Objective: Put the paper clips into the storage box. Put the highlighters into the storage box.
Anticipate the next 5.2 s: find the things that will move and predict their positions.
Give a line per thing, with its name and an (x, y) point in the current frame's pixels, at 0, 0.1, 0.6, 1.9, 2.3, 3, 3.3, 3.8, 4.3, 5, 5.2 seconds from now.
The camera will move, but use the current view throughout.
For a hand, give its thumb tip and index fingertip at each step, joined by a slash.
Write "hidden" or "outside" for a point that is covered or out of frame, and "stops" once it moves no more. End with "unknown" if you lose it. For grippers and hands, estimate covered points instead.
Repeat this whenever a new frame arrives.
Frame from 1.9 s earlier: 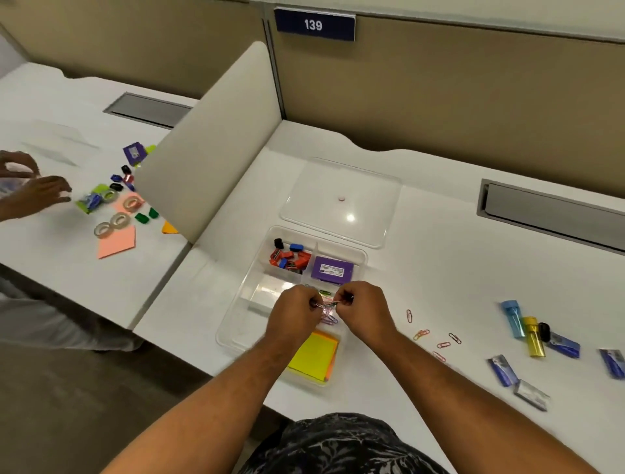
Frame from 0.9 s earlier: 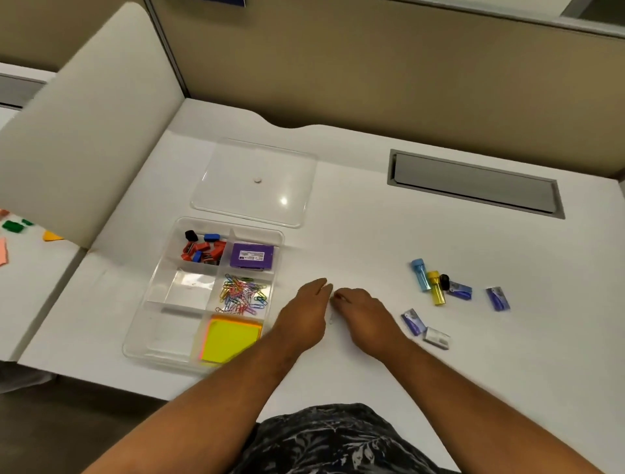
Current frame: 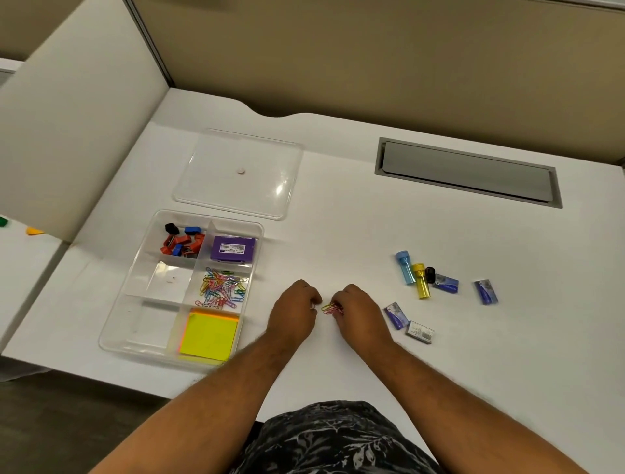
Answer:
bunch of red, pink and yellow paper clips: (329, 308) (322, 310) (314, 311) (165, 289) hidden hidden hidden hidden hidden hidden hidden
single dark paper clip: (353, 295) (353, 295) (353, 295) (353, 295) (353, 295) (324, 314) (298, 298) (215, 281) hidden hidden hidden
blue mini highlighter: (405, 268) (405, 268) (405, 268) (405, 268) (405, 268) (405, 268) (405, 268) (405, 268) (405, 268) (375, 273) (368, 276)
yellow mini highlighter: (421, 281) (421, 281) (421, 281) (421, 281) (421, 281) (421, 281) (421, 281) (421, 281) (407, 285) (389, 290) (390, 280)
left hand: (312, 308)/(318, 302) (311, 309)/(315, 301) (307, 308)/(310, 307) (220, 294)/(215, 276) (241, 296)/(248, 288) (304, 326)/(312, 312) (292, 305)/(299, 294) (220, 285)/(222, 276) (339, 280)/(347, 275) (384, 278)/(378, 266) (371, 278)/(369, 269)
right hand: (337, 311)/(333, 305) (329, 315)/(324, 307) (329, 313)/(325, 312) (231, 290)/(227, 276) (331, 323)/(330, 315) (334, 323)/(330, 316) (302, 305)/(303, 301) (289, 277)/(286, 271) (411, 288)/(415, 269) (397, 293)/(384, 281) (391, 280)/(385, 268)

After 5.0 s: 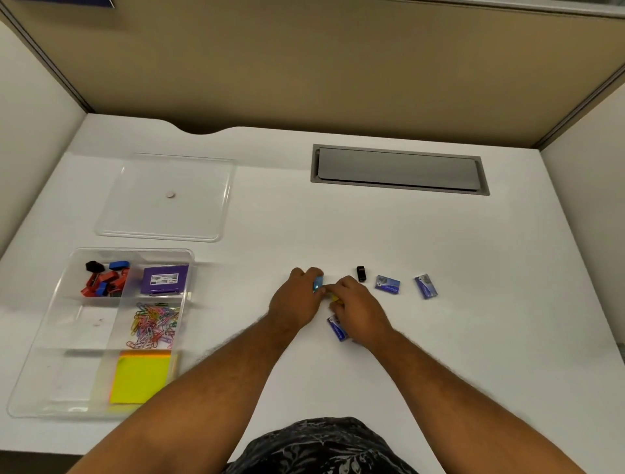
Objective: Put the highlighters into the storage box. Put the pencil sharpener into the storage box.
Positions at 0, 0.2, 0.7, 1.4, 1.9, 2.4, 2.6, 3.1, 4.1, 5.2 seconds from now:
blue mini highlighter: (317, 283) (308, 288) (116, 316) (95, 321) (80, 324) stops
yellow mini highlighter: (333, 298) (330, 290) (153, 309) (104, 325) stops
black pencil sharpener: (361, 274) (361, 274) (361, 274) (361, 274) (361, 274) (361, 274) (361, 274) (361, 274) (384, 282) (262, 296)
blue-sleeved eraser: (338, 328) (338, 328) (338, 328) (338, 328) (338, 328) (338, 328) (338, 328) (339, 326) (354, 321) (228, 316)
blue-sleeved eraser: (388, 284) (388, 284) (388, 284) (388, 284) (388, 284) (388, 284) (388, 284) (388, 284) (388, 284) (238, 305)
blue-sleeved eraser: (426, 285) (426, 285) (426, 285) (426, 285) (426, 285) (426, 285) (426, 285) (412, 294) (385, 311) (253, 300)
left hand: (323, 289)/(318, 276) (307, 291)/(305, 282) (112, 324)/(104, 307) (80, 318)/(72, 303) (198, 327)/(199, 312) (322, 335)/(324, 321) (344, 330)/(346, 313) (349, 346)/(344, 299) (368, 325)/(356, 316) (232, 314)/(236, 304)
right hand: (337, 302)/(325, 291) (327, 290)/(321, 278) (141, 306)/(146, 294) (89, 319)/(99, 303) (220, 325)/(224, 315) (362, 327)/(365, 314) (391, 316)/(394, 301) (393, 307)/(396, 277) (394, 283)/(382, 281) (232, 316)/(238, 294)

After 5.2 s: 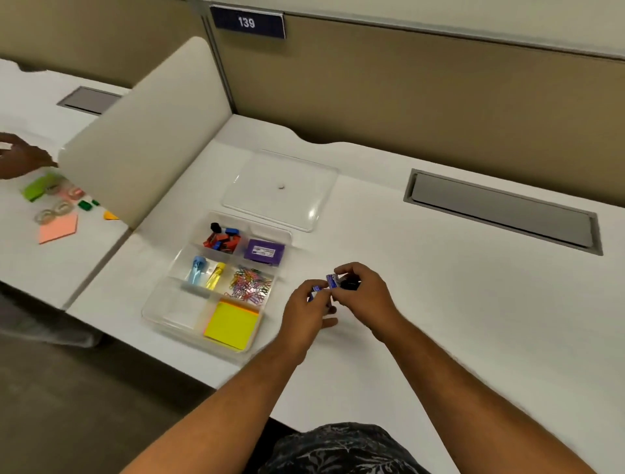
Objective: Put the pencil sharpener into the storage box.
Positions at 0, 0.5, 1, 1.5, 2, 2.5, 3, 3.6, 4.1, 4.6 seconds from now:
black pencil sharpener: (351, 281) (280, 277) (223, 273) (232, 239) (229, 249) stops
blue-sleeved eraser: (314, 292) (201, 285) (183, 298) (173, 290) (170, 293) (160, 294) (153, 298) (169, 302) (188, 307) (190, 308)
blue-sleeved eraser: (332, 281) (209, 271) hidden hidden hidden hidden hidden hidden hidden hidden
blue-sleeved eraser: (341, 283) (218, 284) hidden hidden hidden hidden hidden hidden hidden hidden
left hand: (321, 289)/(326, 283) (209, 270)/(208, 269) (186, 300)/(184, 290) (180, 302)/(175, 272) (182, 305)/(173, 264) (172, 303)/(169, 280) (159, 302)/(151, 286) (179, 308)/(170, 284) (186, 311)/(185, 291) (206, 260)/(204, 243)
right hand: (324, 290)/(330, 274) (224, 278)/(225, 266) (217, 279)/(216, 261) (219, 244)/(221, 232) (159, 286)/(176, 280) (173, 284)/(181, 275) (188, 306)/(184, 292) (201, 290)/(202, 284) (229, 289)/(230, 285) (267, 255)/(266, 254)

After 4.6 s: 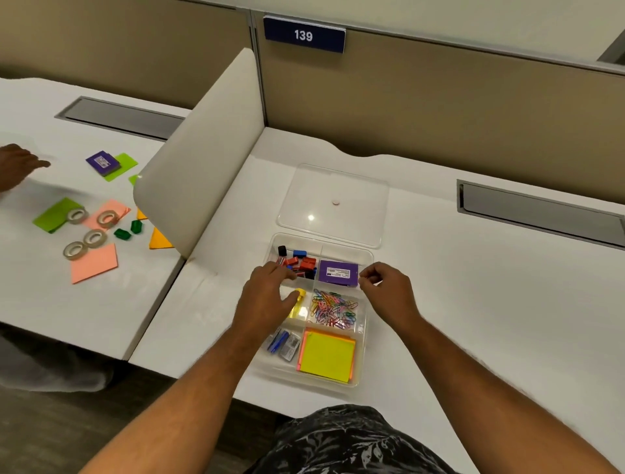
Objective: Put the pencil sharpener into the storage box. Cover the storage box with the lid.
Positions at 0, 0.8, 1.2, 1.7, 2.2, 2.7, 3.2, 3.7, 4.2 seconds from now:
clear plastic lid: (335, 203) (337, 197) (334, 200) (341, 162) (336, 224) (329, 290) (308, 302) stops
left hand: (300, 289)/(294, 271) (294, 209)/(281, 201) (279, 212)/(273, 202) (256, 189)/(256, 171) (251, 261)/(261, 246) (286, 347)/(283, 326) (246, 335)/(241, 320) (258, 334)/(251, 294) (301, 285)/(285, 247)
right hand: (362, 279)/(363, 278) (376, 243)/(381, 244) (375, 246)/(378, 242) (390, 212)/(379, 217) (419, 220)/(374, 240) (362, 287)/(378, 266) (346, 304)/(367, 290) (363, 309)/(373, 301) (341, 291)/(367, 267)

